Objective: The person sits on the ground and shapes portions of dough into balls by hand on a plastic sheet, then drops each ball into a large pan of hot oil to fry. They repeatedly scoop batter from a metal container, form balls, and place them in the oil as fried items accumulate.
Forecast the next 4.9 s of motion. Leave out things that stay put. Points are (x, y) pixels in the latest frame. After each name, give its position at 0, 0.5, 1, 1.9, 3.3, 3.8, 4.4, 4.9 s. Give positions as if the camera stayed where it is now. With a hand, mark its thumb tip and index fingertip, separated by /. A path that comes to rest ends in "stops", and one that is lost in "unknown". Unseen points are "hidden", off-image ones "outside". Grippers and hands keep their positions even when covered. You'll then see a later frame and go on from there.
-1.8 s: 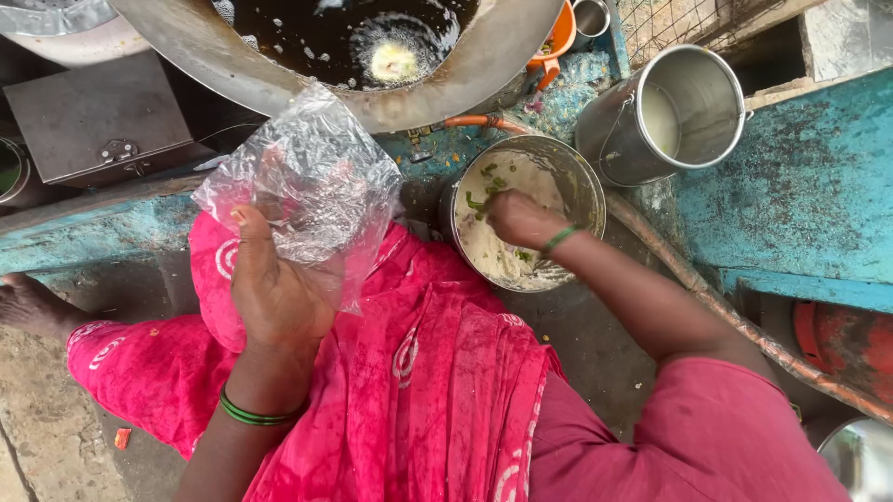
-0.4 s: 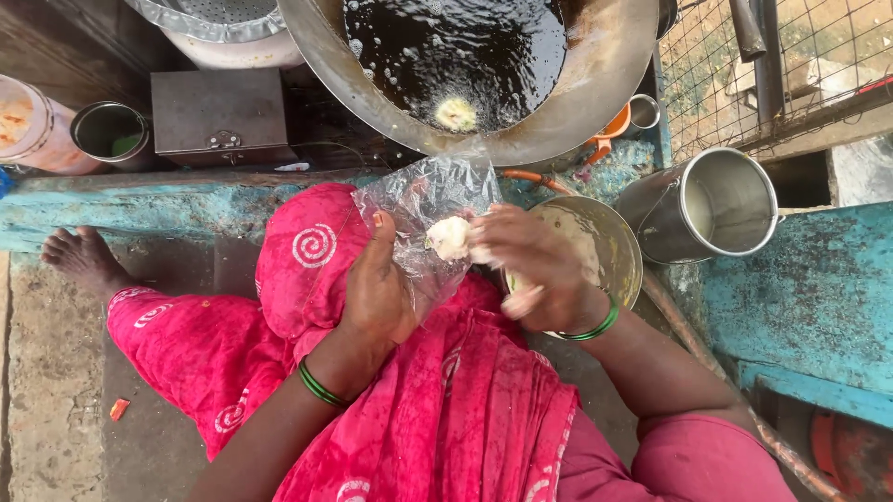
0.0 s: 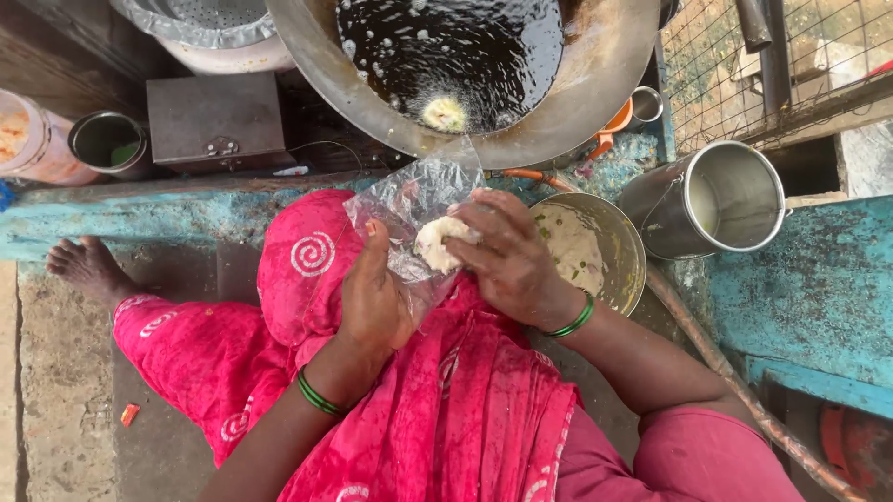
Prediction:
clear plastic sheet: (416, 223) (414, 232) (359, 214) (381, 221) (405, 223) (387, 232) (354, 218) (362, 215)
round dough fritter: (442, 244) (446, 234) (470, 108) (432, 106) stops
round dough fritter: hidden hidden hidden hidden (426, 243) (440, 237) (479, 111) (479, 111)
left hand: (372, 220)/(426, 202) (413, 222)/(419, 178) (305, 218)/(342, 183) (329, 218)/(372, 190) (372, 222)/(410, 201) (356, 207)/(383, 172) (295, 224)/(339, 183) (301, 213)/(343, 174)
right hand: (474, 253)/(458, 245) (455, 264)/(457, 247) (474, 115)/(467, 116) (538, 311)/(541, 309) (462, 249)/(441, 238) (462, 230)/(443, 233) (540, 132)/(538, 136) (511, 306)/(517, 304)

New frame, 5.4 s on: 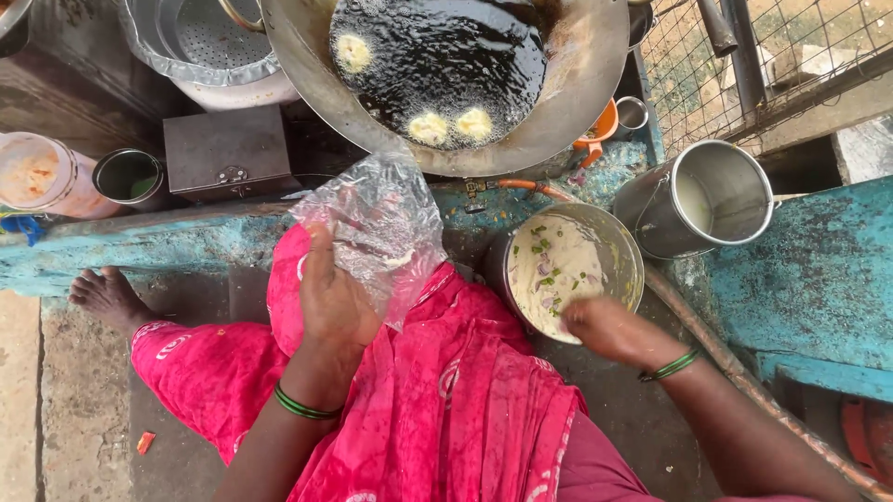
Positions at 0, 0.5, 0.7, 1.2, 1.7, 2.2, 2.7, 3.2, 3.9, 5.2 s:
clear plastic sheet: (374, 230) (401, 230) (400, 230) (387, 215) (337, 222) (355, 229) (371, 234) (398, 223) (412, 226) (373, 246)
round dough fritter: hidden (416, 258) (410, 254) (408, 242) (473, 163) (493, 120) stops
round dough fritter: hidden hidden hidden hidden hidden hidden hidden hidden (398, 235) (456, 96)
left hand: (326, 229)/(356, 195) (360, 233)/(391, 210) (359, 232)/(395, 213) (389, 247)/(395, 213) (271, 224)/(307, 185) (301, 234)/(337, 200) (324, 229)/(359, 195) (361, 226)/(390, 193) (371, 215)/(415, 198) (299, 233)/(341, 203)
right hand: (562, 323)/(567, 325) (484, 285)/(455, 262) (444, 315)/(430, 273) (462, 259)/(445, 232) (485, 175)/(486, 171) (543, 122)/(542, 127) (532, 326)/(536, 323) (570, 336)/(567, 335) (467, 294)/(448, 249) (473, 109)/(468, 113)

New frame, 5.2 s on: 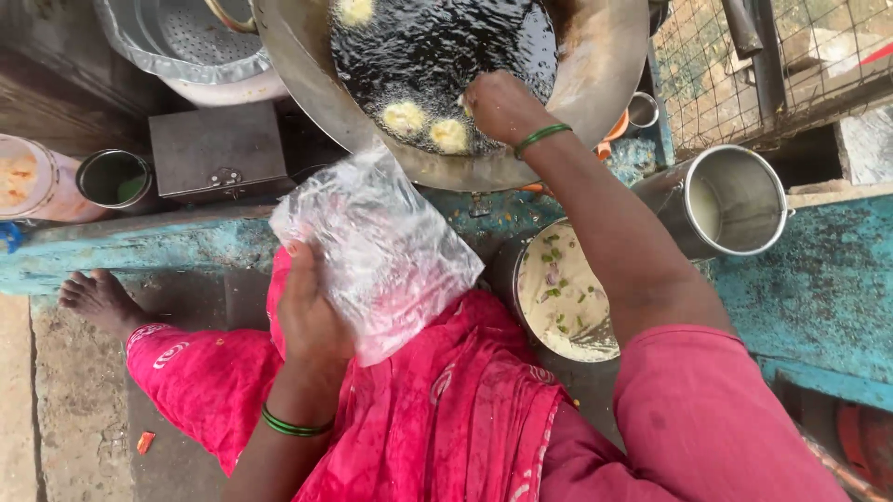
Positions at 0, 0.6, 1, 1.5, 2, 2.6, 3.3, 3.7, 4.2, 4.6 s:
clear plastic sheet: (374, 251) (395, 260) (400, 244) (418, 242) (427, 238) (417, 238) (368, 241) (384, 238) (394, 240) (412, 235)
round dough fritter: (466, 103) (425, 78) stops
round dough fritter: hidden hidden hidden (529, 275) (426, 259) (425, 252) (471, 134) (451, 123) stops
left hand: (297, 240)/(339, 205) (338, 255)/(366, 233) (356, 246)/(385, 211) (362, 238)/(398, 205) (375, 243)/(410, 231) (420, 270)/(418, 220) (323, 249)/(356, 220) (330, 239)/(372, 206) (349, 241)/(380, 207) (383, 239)/(398, 207)
right hand: (475, 99)/(469, 103) (539, 287)/(535, 287) (550, 322)/(547, 319) (530, 295)/(521, 279) (452, 319)/(443, 270) (461, 263)/(446, 240) (484, 128)/(480, 131) (561, 305)/(576, 307) (578, 338)/(578, 341) (483, 277)/(474, 264)

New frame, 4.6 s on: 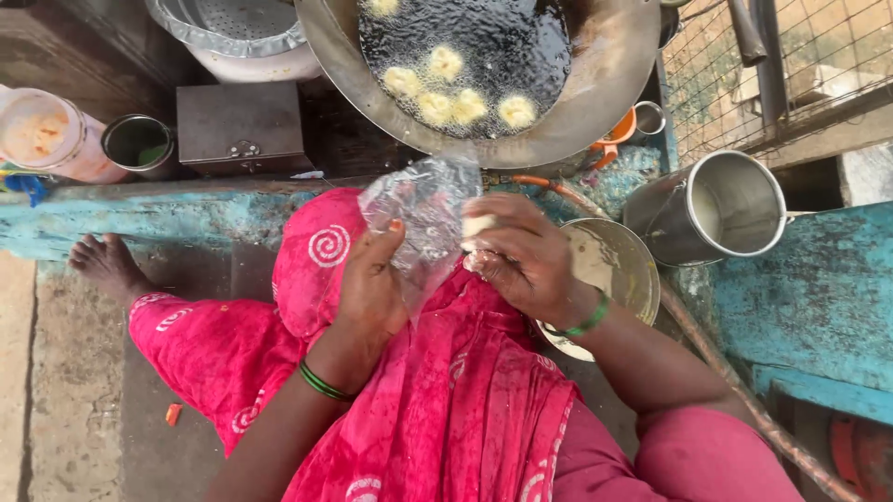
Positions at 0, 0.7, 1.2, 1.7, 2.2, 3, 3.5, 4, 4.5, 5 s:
clear plastic sheet: (421, 220) (424, 227) (421, 237) (391, 241) (419, 236) (472, 184) (494, 164) (455, 220) (421, 227) (361, 228)
round dough fritter: (477, 226) (439, 227) (447, 235) (489, 98) (466, 104) stops
round dough fritter: hidden hidden hidden hidden hidden hidden (489, 194) (441, 238) (434, 229) (493, 170)
left hand: (393, 221)/(410, 193) (381, 219)/(418, 204) (426, 225)/(444, 184) (332, 226)/(379, 217) (380, 223)/(400, 202) (431, 178)/(448, 161) (462, 156)/(472, 146) (412, 217)/(451, 203) (392, 232)/(432, 218) (298, 221)/(332, 188)
right hand: (490, 256)/(481, 245) (473, 242)/(451, 232) (463, 260)/(447, 242) (500, 100)/(491, 103) (556, 308)/(558, 305) (580, 289)/(580, 285) (546, 175)/(539, 166) (522, 230)/(504, 217) (493, 241)/(481, 213) (506, 175)/(489, 174)

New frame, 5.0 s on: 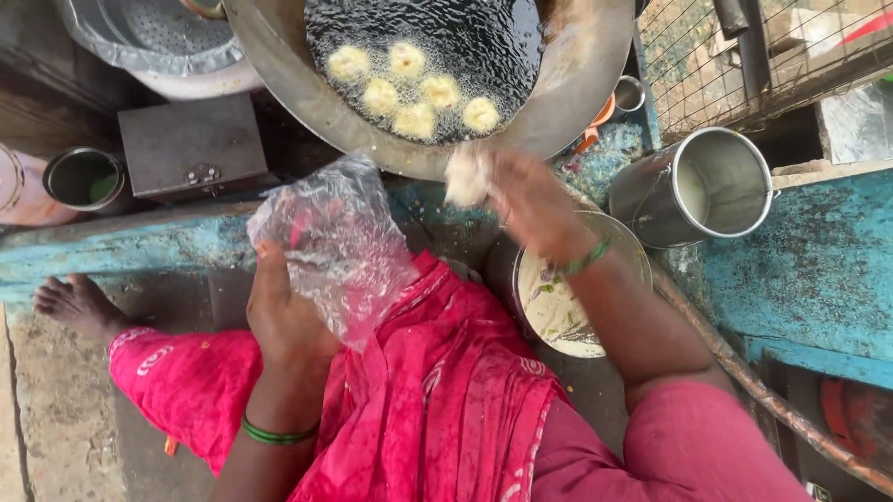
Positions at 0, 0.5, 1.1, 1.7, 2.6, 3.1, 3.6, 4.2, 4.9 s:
clear plastic sheet: (335, 244) (342, 248) (393, 250) (391, 239) (391, 242) (382, 248) (355, 240) (387, 234) (385, 219)
round dough fritter: (466, 176) (507, 88) stops
round dough fritter: hidden hidden hidden hidden (403, 263) (428, 265) (449, 194) (475, 101) (475, 101)
left hand: (266, 246)/(299, 204) (263, 265)/(296, 205) (325, 247)/(367, 213) (329, 232)/(366, 199) (344, 236)/(386, 211) (403, 242)/(387, 188) (299, 246)/(338, 213) (339, 231)/(370, 195) (342, 218)/(374, 194)
right hand: (482, 169)/(465, 167) (513, 72)/(499, 75) (510, 299)/(512, 299) (561, 308)/(562, 309) (453, 263)/(419, 258) (446, 270)/(435, 241) (490, 87)/(478, 90) (548, 292)/(551, 292) (565, 326)/(565, 328)

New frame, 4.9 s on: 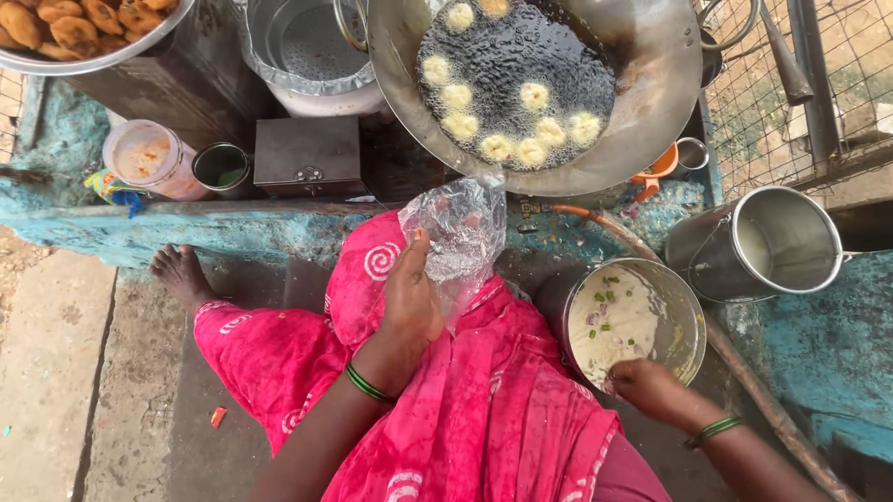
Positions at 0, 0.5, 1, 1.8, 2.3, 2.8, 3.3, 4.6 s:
clear plastic sheet: (455, 237) (466, 251) (462, 259) (372, 231) (393, 247) (402, 245) (400, 253) (468, 265)
round dough fritter: hidden (480, 254) (472, 259) (520, 181) (517, 135) hidden hidden hidden
left hand: (419, 230)/(448, 215) (428, 244)/(460, 229) (420, 249)/(452, 241) (313, 229)/(344, 194) (318, 244)/(363, 210) (345, 239)/(381, 209) (344, 248)/(382, 225) (421, 242)/(460, 217)
right hand: (610, 379)/(610, 382) (537, 260)/(514, 258) (520, 269)/(491, 255) (541, 186)/(537, 189) (574, 140)/(578, 141) (537, 305)/(553, 321) (571, 294)/(569, 290) (537, 298)/(529, 281)

